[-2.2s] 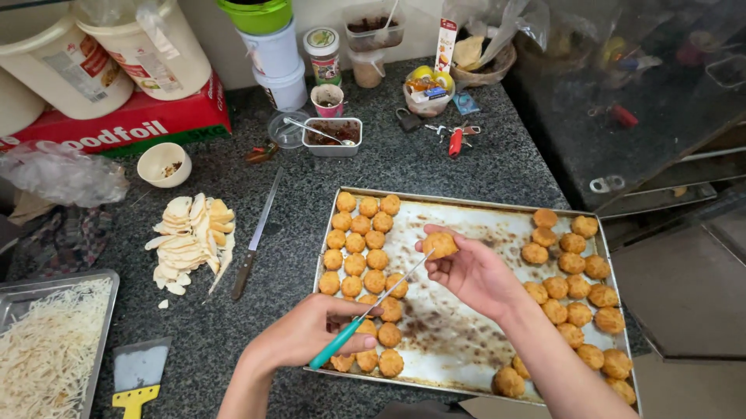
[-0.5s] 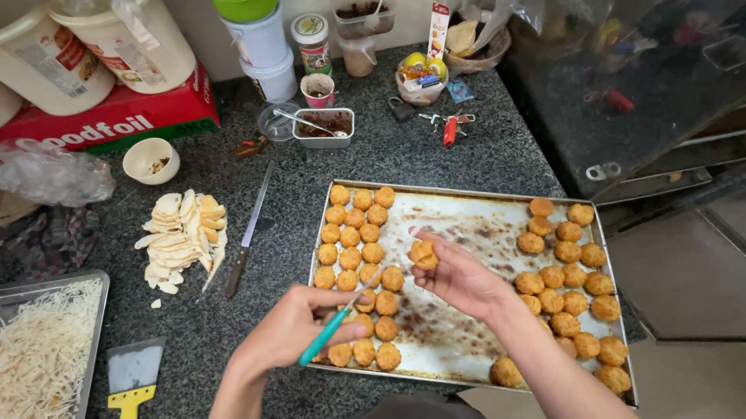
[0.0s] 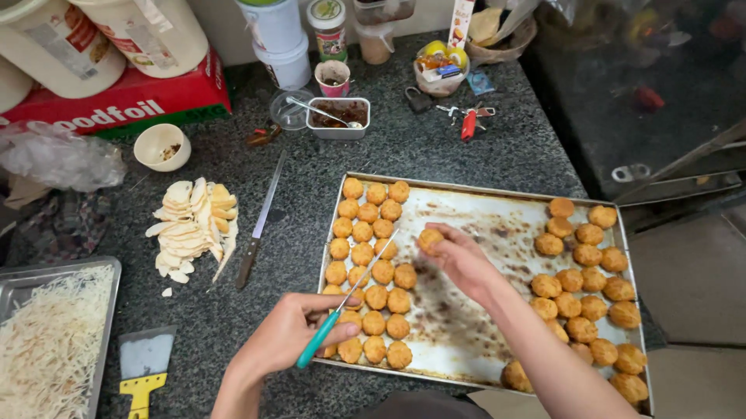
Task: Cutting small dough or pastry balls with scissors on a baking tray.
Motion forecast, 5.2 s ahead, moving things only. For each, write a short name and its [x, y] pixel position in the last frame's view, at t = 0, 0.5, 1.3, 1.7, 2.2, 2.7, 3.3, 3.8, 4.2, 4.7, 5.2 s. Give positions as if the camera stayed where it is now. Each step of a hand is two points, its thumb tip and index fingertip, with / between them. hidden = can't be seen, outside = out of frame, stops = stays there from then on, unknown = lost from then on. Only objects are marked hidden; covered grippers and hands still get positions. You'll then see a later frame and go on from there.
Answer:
teal-handled scissors: [338, 311] [337, 307] [383, 303] [390, 315] [382, 318] [380, 319] [384, 322] [368, 314] [346, 307] [338, 295] [388, 290]
golden pastry ball: [430, 241] [410, 251] stops
golden pastry ball: [549, 244] [549, 244] [539, 235] [484, 240] [469, 246] [462, 250] [453, 263] [451, 262] [440, 230] [412, 226] [412, 226]
left hand: [356, 335]/[357, 310] [351, 331]/[352, 306] [401, 327]/[393, 304] [403, 344]/[408, 320] [393, 348]/[392, 319] [390, 348]/[390, 316] [393, 356]/[394, 318] [384, 343]/[390, 317] [362, 331]/[364, 307] [354, 313]/[352, 295] [402, 310]/[400, 291]
right hand: [435, 250]/[425, 225] [429, 253]/[437, 231] [534, 243]/[544, 228] [503, 236]/[469, 220] [485, 236]/[452, 224] [473, 242]/[447, 226] [466, 250]/[434, 246] [464, 253]/[437, 238] [439, 235]/[442, 216] [419, 231]/[430, 209] [553, 226]/[577, 221]

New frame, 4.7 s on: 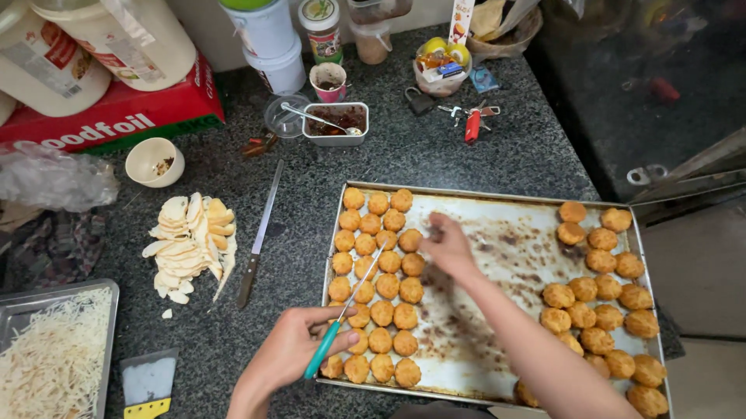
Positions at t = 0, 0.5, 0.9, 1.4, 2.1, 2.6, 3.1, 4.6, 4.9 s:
teal-handled scissors: [339, 321] [392, 315] [419, 322] [440, 325] [401, 328] [396, 331] [401, 331] [350, 316] [351, 308]
golden pastry ball: [570, 233] [574, 232] [584, 219] [538, 226] [488, 246] [479, 263] [470, 271] [435, 212] [421, 215]
left hand: [356, 341]/[354, 319] [408, 337]/[404, 314] [438, 347]/[428, 321] [459, 354]/[456, 327] [415, 359]/[418, 328] [409, 363]/[403, 324] [411, 364]/[408, 326] [368, 339]/[368, 315] [367, 330]/[366, 309]
right hand: [423, 243]/[433, 219] [563, 233]/[589, 226] [564, 228]/[576, 207] [547, 219]/[514, 205] [499, 240]/[471, 220] [487, 249]/[458, 235] [480, 254]/[450, 246] [430, 220]/[435, 204] [419, 222]/[429, 201]

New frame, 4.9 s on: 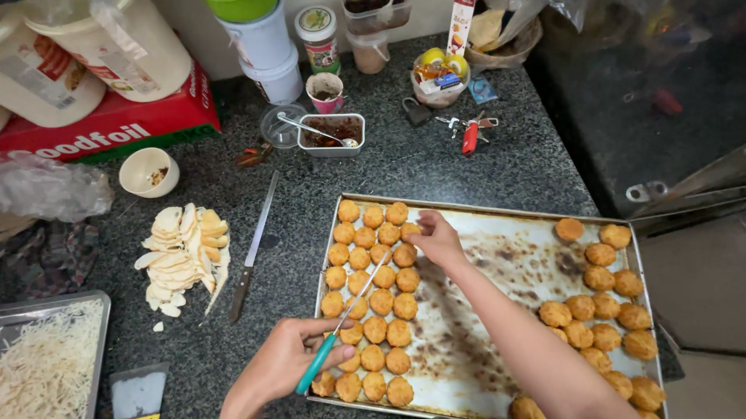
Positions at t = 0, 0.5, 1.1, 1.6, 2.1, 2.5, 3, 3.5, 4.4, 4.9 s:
teal-handled scissors: [335, 333] [369, 317] [363, 334] [369, 360] [369, 364] [365, 361] [375, 358] [370, 364] [339, 339] [336, 335]
golden pastry ball: [569, 229] [567, 229] [476, 230] [454, 267] [453, 276] [450, 276] [440, 289] [439, 289] [449, 223] [421, 219]
left hand: [349, 356]/[351, 333] [386, 338]/[385, 320] [377, 360]/[383, 334] [383, 396]/[391, 359] [383, 397]/[391, 362] [380, 399]/[379, 357] [383, 398]/[382, 353] [382, 404]/[383, 358] [356, 363]/[358, 337] [352, 357]/[352, 332]
right hand: [410, 238]/[420, 217] [557, 230]/[580, 212] [491, 234]/[479, 219] [477, 257]/[445, 239] [478, 260]/[438, 247] [466, 266]/[439, 243] [455, 278]/[426, 263] [452, 274]/[423, 263] [446, 231]/[453, 213] [451, 223]/[457, 206]

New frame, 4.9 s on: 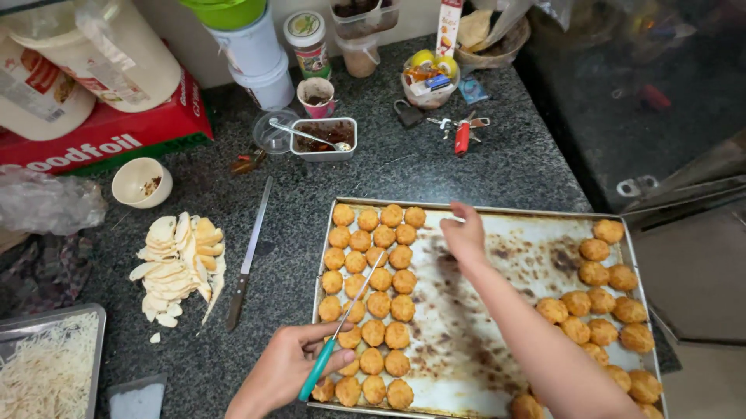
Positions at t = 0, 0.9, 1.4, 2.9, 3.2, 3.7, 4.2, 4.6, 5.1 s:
teal-handled scissors: [333, 339] [393, 361] [388, 363] [386, 363] [382, 361] [387, 360] [375, 376] [350, 387] outside
golden pastry ball: [551, 310] [541, 295] [498, 280] [475, 279] [467, 283] [457, 298] [462, 311] [451, 335] [435, 413]
left hand: [350, 360]/[350, 335] [416, 393]/[404, 356] [405, 398]/[401, 360] [400, 404]/[403, 362] [397, 401]/[391, 352] [401, 402]/[396, 354] [395, 413]/[402, 374] outside/[372, 389] outside
right hand: [446, 223]/[452, 206] [534, 298]/[543, 282] [518, 280]/[490, 240] [497, 261]/[461, 247] [484, 268]/[453, 253] [473, 277]/[437, 271] [477, 291]/[446, 272] [466, 335]/[449, 293] outside/[434, 385]

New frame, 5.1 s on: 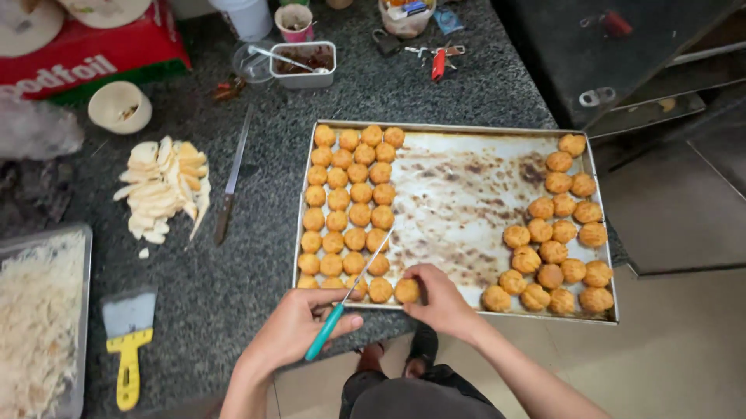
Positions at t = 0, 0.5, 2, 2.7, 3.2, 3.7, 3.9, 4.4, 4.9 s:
teal-handled scissors: [343, 304] [376, 326] [386, 286] [383, 295] [385, 304] [386, 307] [384, 308] [365, 305] [320, 309]
golden pastry ball: [497, 299] [499, 295] [485, 206] [486, 222] [475, 243] [467, 256] [468, 254] [460, 251] [417, 252]
left hand: [357, 325]/[358, 307] [393, 348]/[390, 325] [399, 319]/[402, 286] [393, 326]/[400, 293] [393, 338]/[392, 298] [393, 342]/[395, 302] [391, 344]/[393, 302] [384, 340]/[387, 307] [337, 335]/[336, 308]
right hand: [409, 307]/[408, 278] [488, 296]/[486, 277] [510, 183]/[466, 176] [505, 197]/[464, 194] [487, 217]/[452, 216] [477, 225]/[440, 229] [477, 222]/[441, 228] [471, 219]/[433, 220] [408, 255]/[413, 234]

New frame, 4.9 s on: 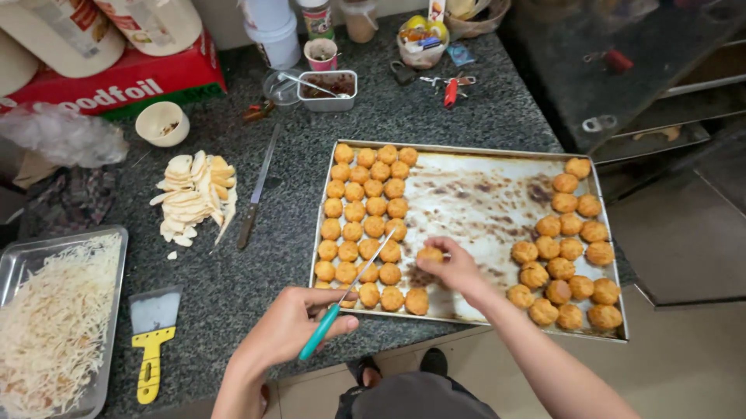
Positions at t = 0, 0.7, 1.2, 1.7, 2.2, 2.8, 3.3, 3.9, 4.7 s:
teal-handled scissors: [338, 304] [365, 293] [386, 293] [401, 301] [395, 300] [394, 302] [388, 306] [395, 305] [368, 294]
golden pastry ball: [429, 257] [418, 278] stops
golden pastry ball: [520, 296] [516, 297] [524, 282] [489, 224] [473, 229] [475, 234] [474, 236] [460, 247] [452, 240]
left hand: [354, 327]/[352, 304] [378, 316]/[374, 297] [399, 315]/[396, 293] [412, 331]/[418, 306] [405, 328]/[410, 305] [407, 331]/[410, 304] [400, 334]/[401, 303] [401, 336]/[402, 301] [381, 321]/[387, 296]
right hand: [420, 264]/[425, 245] [499, 289]/[514, 274] [519, 291]/[535, 273] [508, 224]/[483, 204] [492, 228]/[467, 207] [497, 225]/[463, 212] [493, 230]/[464, 216] [477, 238]/[447, 231] [468, 234]/[441, 224]

